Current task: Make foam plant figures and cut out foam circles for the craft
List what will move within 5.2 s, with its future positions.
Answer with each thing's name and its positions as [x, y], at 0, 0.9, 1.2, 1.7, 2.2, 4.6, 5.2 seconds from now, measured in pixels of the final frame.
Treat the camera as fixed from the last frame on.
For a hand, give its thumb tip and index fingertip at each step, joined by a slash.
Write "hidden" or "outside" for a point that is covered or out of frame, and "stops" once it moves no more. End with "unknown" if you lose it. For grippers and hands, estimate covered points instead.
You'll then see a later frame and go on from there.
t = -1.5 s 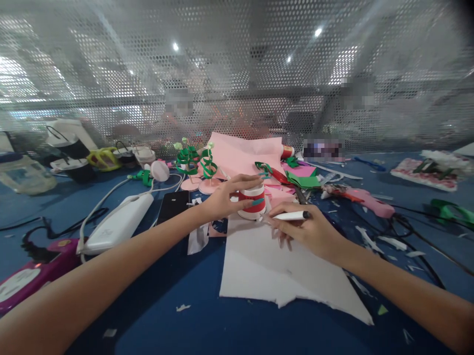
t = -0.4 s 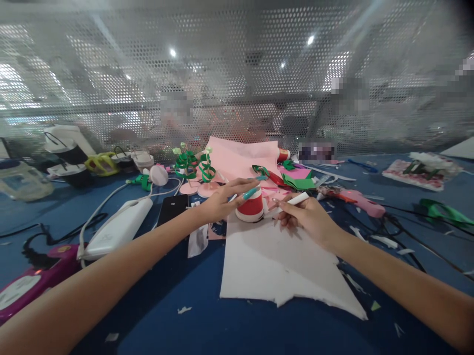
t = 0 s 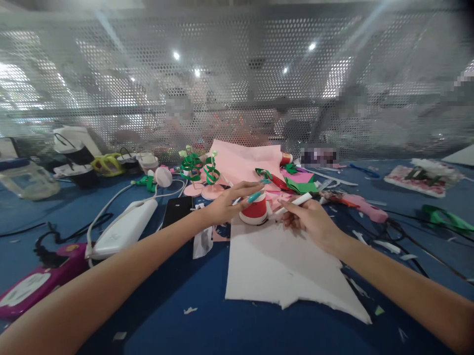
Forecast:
white marker pen: [292, 205] [285, 200] [285, 198] [285, 192] [279, 189] hidden hidden
right hand: [277, 200]/[282, 210] [274, 195]/[279, 204] [275, 195]/[280, 203] [274, 189]/[279, 198] [270, 187]/[273, 191] unknown

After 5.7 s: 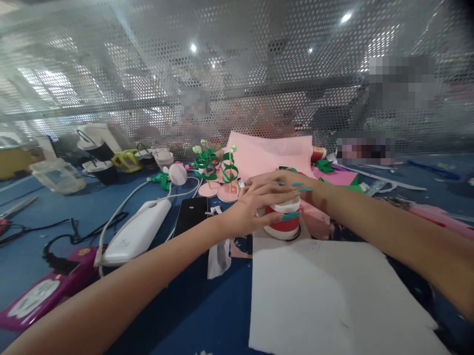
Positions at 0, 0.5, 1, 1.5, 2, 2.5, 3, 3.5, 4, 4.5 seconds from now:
white marker pen: [242, 185] [237, 189] [290, 161] [395, 344] [265, 281] [256, 265] [259, 275] [284, 294] [313, 302] [289, 290]
right hand: [267, 197]/[263, 188] [262, 200]/[262, 192] [279, 159]/[278, 169] [363, 317]/[340, 296] [265, 294]/[258, 280] [254, 268]/[255, 268] [258, 274]/[257, 275] [289, 297]/[273, 294] [315, 304]/[294, 298] [292, 300]/[274, 292]

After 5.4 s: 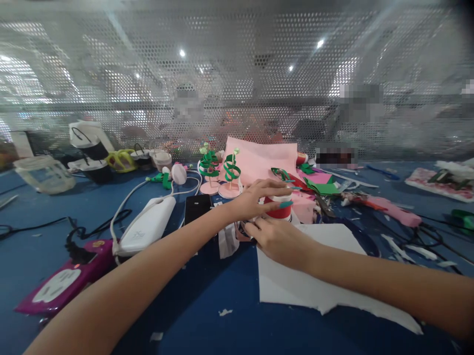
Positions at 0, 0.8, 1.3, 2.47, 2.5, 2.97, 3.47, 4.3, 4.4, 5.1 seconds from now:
red and white paper cup: [278, 207] [278, 207] [278, 207] [280, 204] [280, 202] [253, 182] [262, 184] stops
white marker pen: hidden hidden [299, 253] [333, 224] [335, 227] [337, 231] [329, 223] [329, 219] [328, 217] [330, 215]
left hand: [281, 205]/[294, 194] [282, 204]/[296, 192] [282, 203]/[296, 192] [284, 199]/[298, 186] [284, 196]/[297, 182] [263, 177]/[271, 159] [263, 181]/[280, 167] [231, 202]/[234, 198] unknown
right hand: [255, 234]/[251, 234] [261, 233]/[256, 236] [300, 256]/[290, 259] [330, 193]/[337, 209] [330, 195]/[338, 211] [327, 203]/[342, 218] [324, 199]/[337, 212] [326, 199]/[340, 211] [327, 199]/[340, 210] [331, 198]/[342, 209]

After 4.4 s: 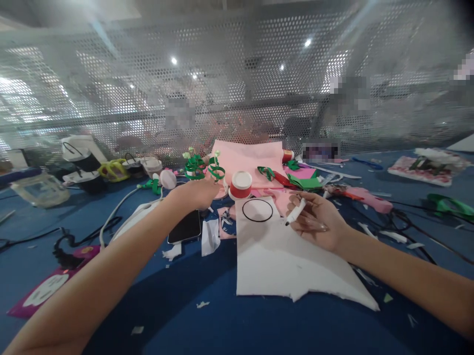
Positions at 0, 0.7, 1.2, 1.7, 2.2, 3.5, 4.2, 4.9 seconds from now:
crumpled white paper scrap: [210, 237] [210, 237] [222, 237] [223, 238] [222, 239] [219, 238] stops
right hand: [295, 194]/[304, 204] [297, 193]/[305, 203] [297, 192]/[305, 204] [298, 193]/[305, 203] [297, 194]/[304, 203] [296, 194]/[303, 202] [301, 191]/[306, 200] [303, 189]/[308, 198]

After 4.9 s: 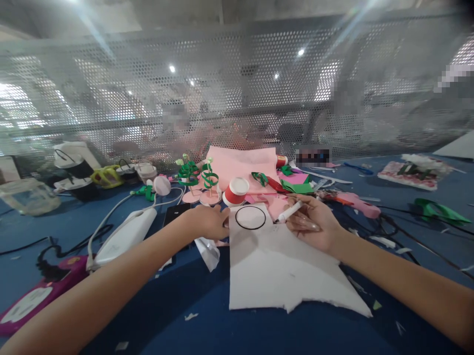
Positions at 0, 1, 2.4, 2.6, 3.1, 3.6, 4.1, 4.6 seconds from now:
white marker pen: [289, 212] [303, 206] [288, 212] [289, 210] [289, 228] [285, 238] [285, 208] [295, 190]
black marker cap: hidden [270, 229] [265, 223] [259, 220] [259, 213] [260, 207] [260, 200] hidden
left hand: [227, 230]/[225, 221] [272, 237]/[272, 231] [267, 226]/[274, 227] [261, 217]/[267, 216] [257, 223]/[267, 209] [268, 243]/[284, 226] [260, 212]/[264, 189] [244, 200]/[244, 178]
right hand: [293, 196]/[297, 205] [307, 192]/[315, 203] [301, 195]/[292, 207] [290, 202]/[289, 210] [281, 228]/[279, 231] [291, 243]/[285, 240] [288, 214]/[285, 211] [302, 197]/[299, 194]

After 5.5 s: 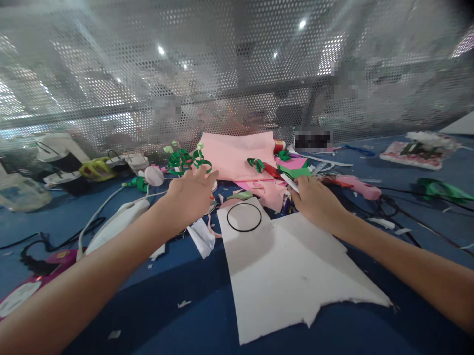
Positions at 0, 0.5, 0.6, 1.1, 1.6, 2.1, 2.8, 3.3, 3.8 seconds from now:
red and white paper cup: [213, 186] [200, 198] stops
white marker pen: [290, 182] [289, 179] [290, 179] [290, 179] [294, 176] hidden hidden [284, 192] [284, 192]
white foam sheet: [285, 266] [284, 269] [289, 274] [294, 275] [267, 252] [270, 160] [240, 141] [235, 134] [235, 133]
left hand: [209, 194]/[218, 175] [236, 216]/[244, 211] [236, 209]/[243, 204] [235, 193]/[236, 197] [223, 176]/[231, 175] [197, 153]/[208, 150] [201, 155]/[206, 145] [201, 154]/[197, 138] [201, 154]/[198, 141]
right hand: [292, 189]/[294, 187] [298, 185]/[297, 188] [299, 186]/[297, 189] [299, 184]/[298, 188] [303, 179]/[304, 177] [325, 161]/[321, 160] [284, 208]/[289, 198] [310, 167]/[313, 176] [289, 187]/[298, 181]

